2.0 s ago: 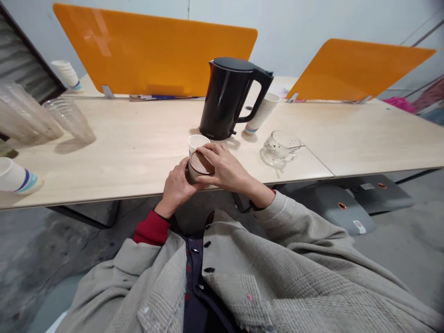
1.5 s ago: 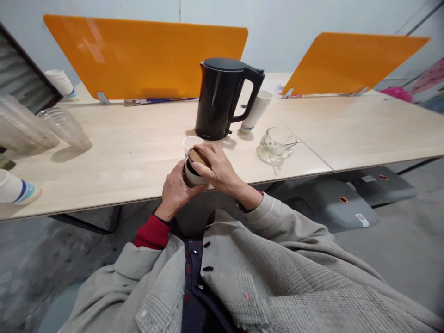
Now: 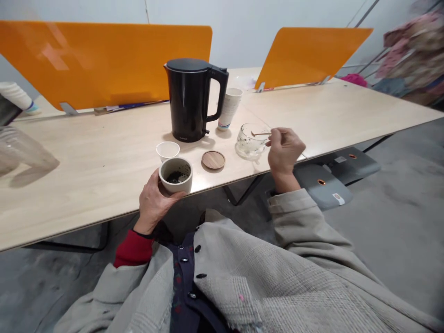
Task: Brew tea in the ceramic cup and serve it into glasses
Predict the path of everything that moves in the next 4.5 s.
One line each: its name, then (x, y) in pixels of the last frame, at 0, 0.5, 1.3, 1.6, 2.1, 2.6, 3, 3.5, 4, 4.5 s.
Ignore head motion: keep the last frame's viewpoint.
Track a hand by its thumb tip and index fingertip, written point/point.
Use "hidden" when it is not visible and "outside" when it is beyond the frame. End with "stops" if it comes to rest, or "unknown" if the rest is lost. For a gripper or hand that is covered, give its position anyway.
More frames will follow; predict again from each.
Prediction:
long gold spoon: (267, 134) (217, 155) (185, 176) (187, 174) (189, 165) (188, 168) (190, 165) (187, 146) (193, 143) (273, 129)
right hand: (274, 128)/(269, 134) (241, 150)/(234, 151) (185, 174)/(184, 179) (189, 168)/(189, 174) (206, 153)/(206, 158) (201, 162)/(199, 164) (207, 157)/(205, 160) (200, 144)/(197, 146) (207, 135)/(205, 139) (288, 122)/(285, 130)

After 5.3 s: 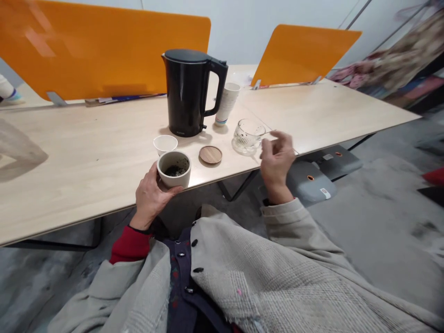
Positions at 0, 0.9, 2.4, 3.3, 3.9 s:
grey ceramic tea canister: (174, 171) (173, 174) (169, 176) (154, 119) (149, 133)
round wooden lid: (210, 154) (182, 161) (169, 167) (153, 104) (147, 122)
left hand: (182, 185)/(161, 161) (182, 187)/(162, 162) (181, 187)/(165, 161) (182, 194)/(176, 173) (180, 192)/(176, 174)
right hand: (258, 139)/(262, 134) (172, 176)/(172, 148) (162, 183)/(161, 159) (145, 115)/(146, 95) (144, 133)/(142, 113)

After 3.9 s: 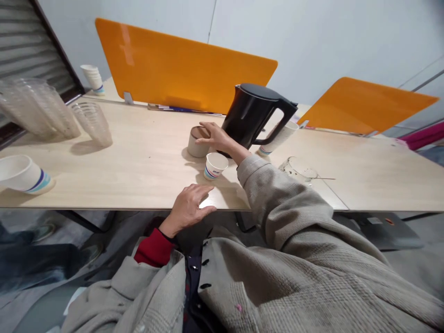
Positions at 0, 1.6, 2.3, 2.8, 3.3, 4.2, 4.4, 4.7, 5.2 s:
black electric kettle: (250, 118) (246, 119) (275, 154) (293, 177) (284, 186) (269, 182) (269, 182) (267, 181) (271, 182)
left hand: (216, 208)/(216, 189) (192, 184)/(190, 179) (237, 208)/(233, 185) (274, 209)/(247, 171) (289, 221)/(255, 189) (275, 212)/(250, 186) (274, 212)/(249, 186) (272, 212)/(248, 186) (280, 215)/(250, 186)
right hand: (194, 141)/(197, 123) (277, 107)/(270, 124) (323, 152)/(306, 173) (368, 170)/(360, 193) (339, 154)/(352, 175) (291, 141)/(316, 159) (290, 140)/(314, 158) (284, 138)/(310, 156) (296, 143)/(322, 160)

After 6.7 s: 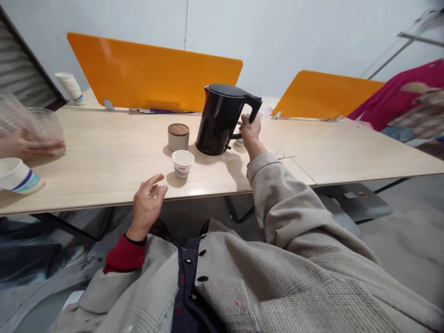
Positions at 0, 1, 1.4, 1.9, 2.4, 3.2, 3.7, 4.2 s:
left hand: (166, 185)/(163, 176) (169, 172)/(168, 162) (171, 171)/(168, 162) (170, 171)/(168, 162) (143, 164)/(144, 156) (131, 164)/(137, 167) (134, 164)/(140, 168) (149, 146)/(149, 148)

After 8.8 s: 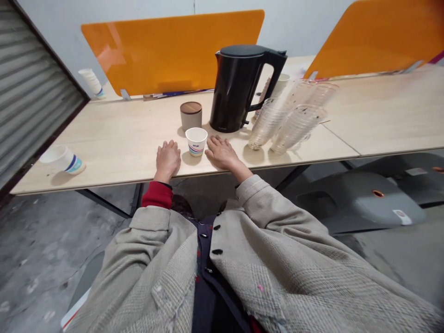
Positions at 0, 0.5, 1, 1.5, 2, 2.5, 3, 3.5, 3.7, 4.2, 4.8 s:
long gold spoon: (324, 122) (324, 122) (324, 122) (324, 122) (324, 122) (334, 116) (411, 71) (237, 118) (213, 128) (203, 135) (199, 133)
left hand: (178, 150)/(180, 146) (178, 150)/(180, 147) (179, 149)/(180, 148) (179, 148)/(181, 148) (178, 148)/(179, 150) (178, 148)/(179, 150) (178, 148)/(179, 150) (179, 150)/(180, 150) (179, 150)/(180, 150) (183, 152)/(182, 143) (199, 151)/(193, 139)
right hand: (206, 150)/(206, 143) (206, 150)/(207, 143) (207, 149)/(206, 142) (220, 141)/(215, 134) (326, 122)/(331, 113) (342, 111)/(336, 114) outside/(430, 75) (257, 109)/(248, 113) (220, 118)/(215, 125) (205, 125)/(200, 131) (202, 124)/(199, 132)

